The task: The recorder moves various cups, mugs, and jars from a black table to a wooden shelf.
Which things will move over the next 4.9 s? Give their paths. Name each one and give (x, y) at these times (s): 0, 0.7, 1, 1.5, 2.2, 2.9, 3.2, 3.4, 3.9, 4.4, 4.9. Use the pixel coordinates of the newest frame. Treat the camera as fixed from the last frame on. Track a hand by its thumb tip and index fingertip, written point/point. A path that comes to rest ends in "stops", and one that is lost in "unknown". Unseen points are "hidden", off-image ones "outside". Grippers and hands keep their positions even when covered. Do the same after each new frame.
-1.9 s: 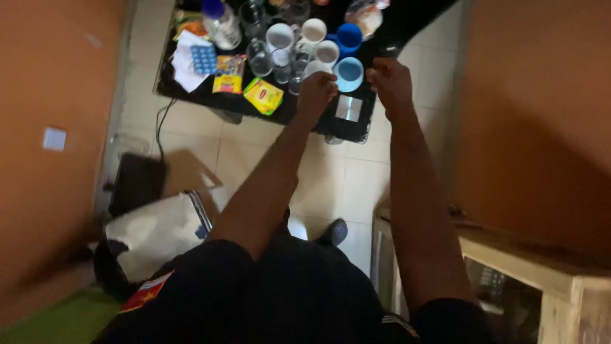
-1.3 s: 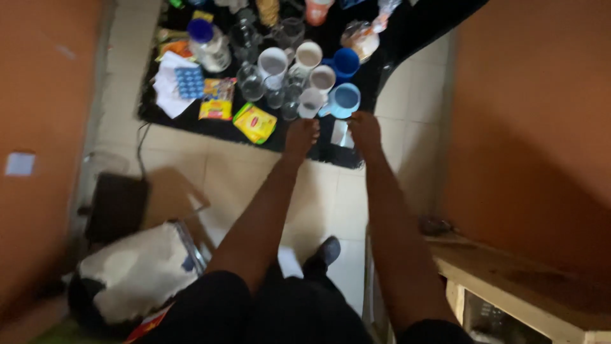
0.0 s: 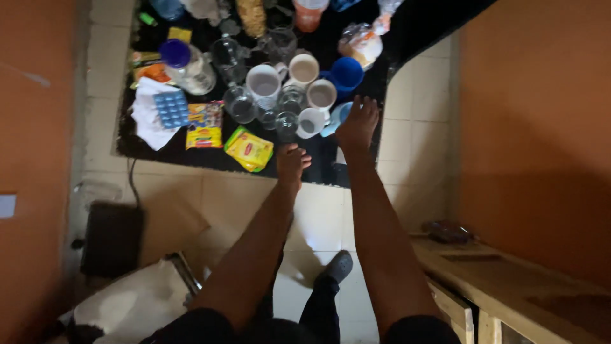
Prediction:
light blue mug: (342, 118) (351, 128) stops
clear drinking glass: (287, 125) (283, 126) (286, 122) (545, 147) outside outside outside outside outside outside outside
left hand: (301, 149)/(298, 143) (294, 155)/(294, 150) (300, 154)/(309, 151) (480, 134)/(512, 151) outside outside outside outside outside outside outside
right hand: (342, 116)/(359, 95) (286, 138)/(285, 108) (289, 137)/(296, 100) (539, 160)/outside outside outside outside outside outside outside outside

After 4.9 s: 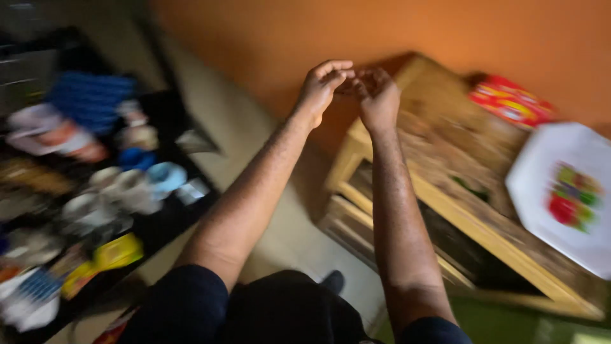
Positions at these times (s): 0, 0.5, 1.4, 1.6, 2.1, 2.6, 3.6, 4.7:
clear drinking glass: (131, 219) (131, 219) (131, 219) (131, 219) (138, 221) (134, 213) (427, 131) (586, 156)
left hand: (344, 74)/(350, 66) (125, 127)/(128, 118) (9, 282)/(16, 274) (49, 262)/(54, 256) (91, 245)/(96, 240) (119, 231)/(128, 227) (442, 139)/(422, 123) (586, 164)/(599, 133)
right hand: (360, 79)/(365, 73) (161, 128)/(162, 122) (86, 220)/(83, 214) (98, 230)/(84, 220) (103, 226)/(86, 215) (107, 220)/(92, 205) (426, 173)/(469, 158) (555, 169)/(581, 167)

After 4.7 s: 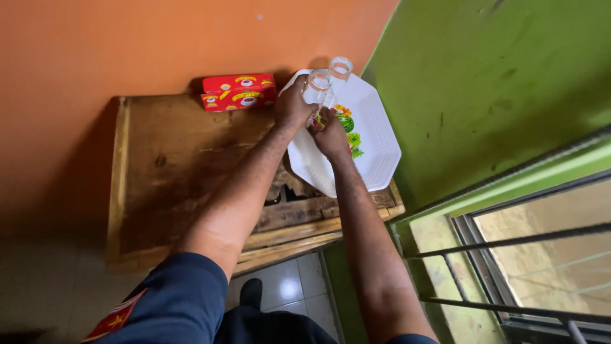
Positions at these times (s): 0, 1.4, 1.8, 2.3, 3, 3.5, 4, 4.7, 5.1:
clear drinking glass: (317, 96) (325, 80) stops
left hand: (320, 106)/(307, 77) (271, 125)/(265, 119) (139, 228)/(146, 215) outside outside outside outside outside outside
right hand: (307, 124)/(321, 107) (284, 129)/(296, 111) (176, 207)/(175, 184) outside outside outside outside outside outside

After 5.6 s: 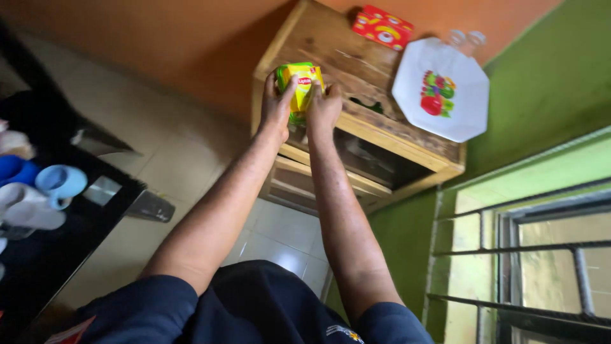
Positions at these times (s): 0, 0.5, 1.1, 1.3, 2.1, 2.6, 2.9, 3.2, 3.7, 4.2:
stack of yellow and green Lipton tea packets: (301, 87) (363, 63) (388, 48) (390, 43) (390, 37) stops
left hand: (291, 76)/(284, 69) (364, 61)/(343, 49) (391, 54)/(385, 45) (392, 53)/(382, 49) (373, 28)/(370, 28) (366, 34)/(356, 30) (357, 44)/(358, 46) (347, 33)/(347, 35) (211, 67)/(212, 69) (62, 161)/(68, 157)
right hand: (317, 81)/(322, 93) (390, 72)/(384, 80) (393, 66)/(396, 70) (395, 63)/(403, 67) (386, 62)/(399, 66) (386, 64)/(400, 67) (378, 69)/(393, 69) (362, 55)/(370, 51) (252, 63)/(249, 60) (92, 131)/(87, 128)

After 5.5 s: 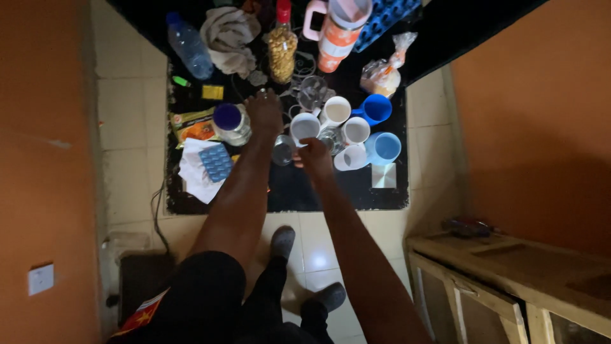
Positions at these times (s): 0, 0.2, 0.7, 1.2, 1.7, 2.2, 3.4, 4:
tall clear glass mug: (264, 107) (266, 101) (357, 107) outside outside outside outside outside
left hand: (278, 100)/(269, 86) (276, 104)/(272, 95) (357, 109)/(364, 73) outside outside outside outside outside
right hand: (299, 150)/(299, 141) (302, 153)/(300, 151) (355, 133)/(347, 127) outside outside outside outside outside

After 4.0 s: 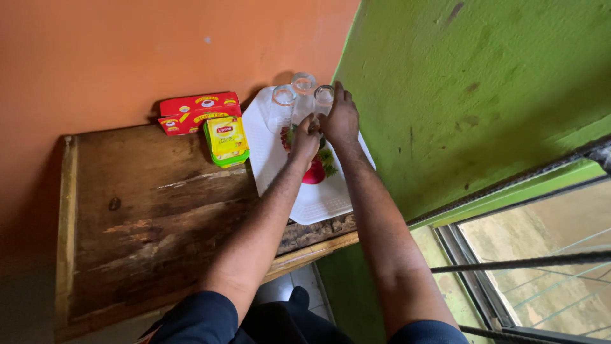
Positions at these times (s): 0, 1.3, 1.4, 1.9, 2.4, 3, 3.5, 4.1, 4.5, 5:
left hand: (318, 130)/(315, 113) (311, 128)/(312, 121) (306, 133)/(307, 121) (230, 151)/(230, 136) outside outside outside outside outside outside
right hand: (321, 118)/(340, 80) (319, 127)/(327, 119) (317, 131)/(323, 123) (276, 152)/(269, 143) outside outside outside outside outside outside

